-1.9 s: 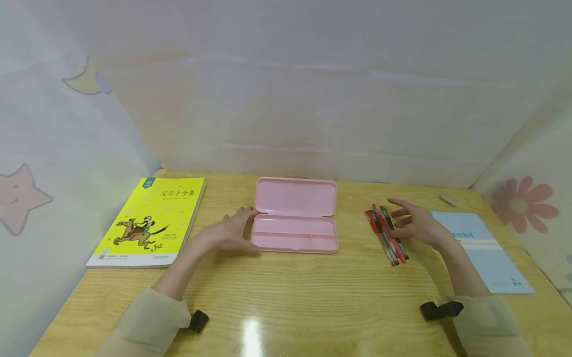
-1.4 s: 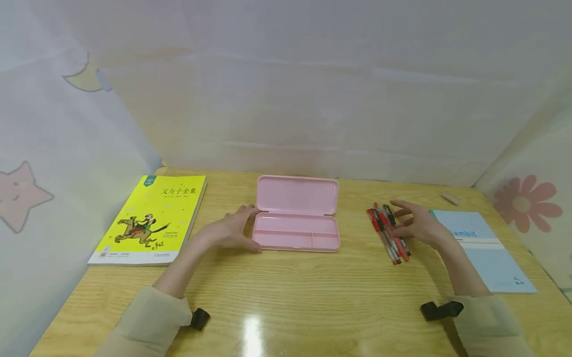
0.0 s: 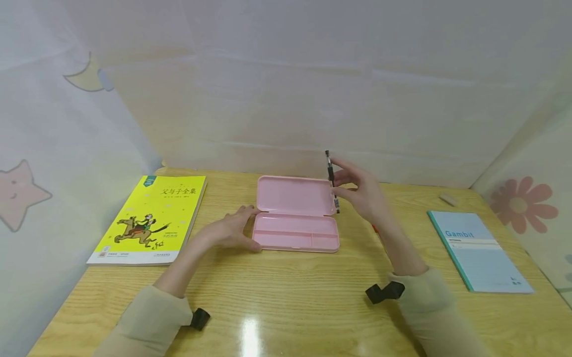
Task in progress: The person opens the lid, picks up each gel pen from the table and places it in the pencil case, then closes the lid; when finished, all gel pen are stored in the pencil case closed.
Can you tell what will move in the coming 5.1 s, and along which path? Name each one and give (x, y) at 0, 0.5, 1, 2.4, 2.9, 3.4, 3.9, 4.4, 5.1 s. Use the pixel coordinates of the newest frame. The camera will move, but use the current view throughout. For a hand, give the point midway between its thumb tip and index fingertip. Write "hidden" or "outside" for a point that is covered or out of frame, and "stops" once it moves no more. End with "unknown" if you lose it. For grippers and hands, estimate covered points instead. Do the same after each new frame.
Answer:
black gel pen: (333, 182) (308, 198) (302, 214) (304, 223) stops
right hand: (324, 175) (295, 192) (290, 210) (332, 189) (381, 191) (383, 208) (379, 219) (381, 223) (387, 223)

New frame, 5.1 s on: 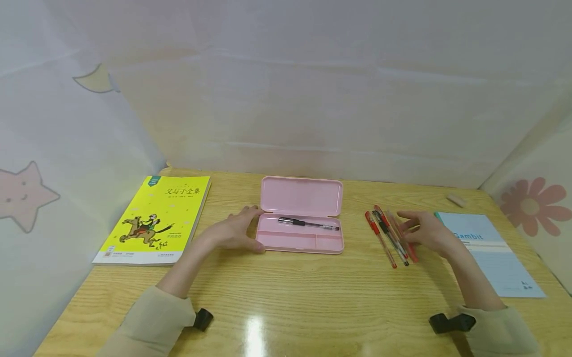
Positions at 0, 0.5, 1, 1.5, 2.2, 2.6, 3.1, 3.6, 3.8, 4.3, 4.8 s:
slim red pen: (402, 237) (398, 216) (367, 192) (329, 190) (306, 210) (305, 222) (307, 227) stops
right hand: (393, 225) (386, 205) (357, 182) (319, 182) (292, 208) (292, 220) (294, 225) (296, 221) (309, 206) (363, 192) (378, 202)

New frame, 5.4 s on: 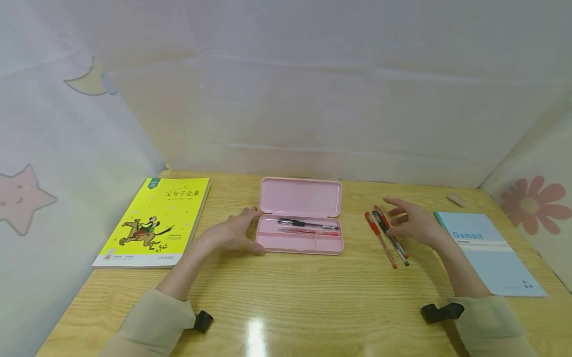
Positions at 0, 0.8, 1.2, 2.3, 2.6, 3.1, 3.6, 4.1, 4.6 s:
red gel pen: (392, 232) (393, 232) (391, 221) (319, 188) (308, 202) (305, 217) (305, 221) (306, 227) (307, 227)
right hand: (378, 214) (378, 220) (381, 216) (309, 184) (295, 197) (290, 213) (291, 220) (292, 223) (313, 198)

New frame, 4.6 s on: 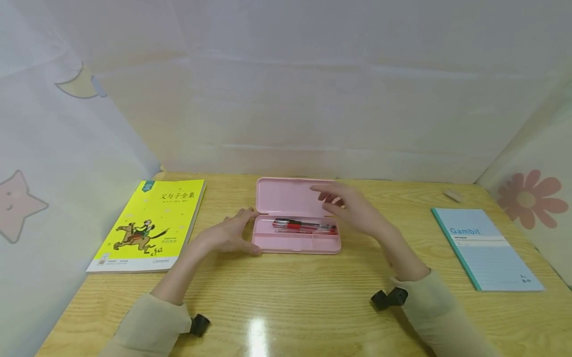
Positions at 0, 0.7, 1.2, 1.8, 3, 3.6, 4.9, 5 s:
black gel pen: (390, 235) (390, 235) (390, 235) (390, 235) (387, 219) (352, 187) (302, 211) (302, 213)
right hand: (309, 198) (376, 193) (372, 208) (369, 221) (374, 209) (342, 183) (291, 211) (291, 213)

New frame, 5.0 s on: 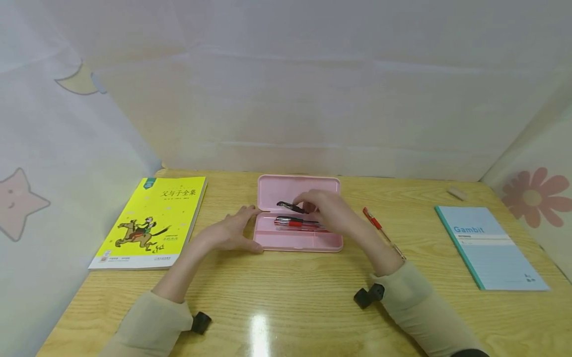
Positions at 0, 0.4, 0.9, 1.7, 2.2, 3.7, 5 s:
red gel pen: (384, 234) (384, 234) (384, 234) (384, 234) (385, 235) (356, 193) (303, 216)
right hand: (293, 211) (295, 214) (304, 205) (362, 208) (368, 222) (345, 188) (292, 216)

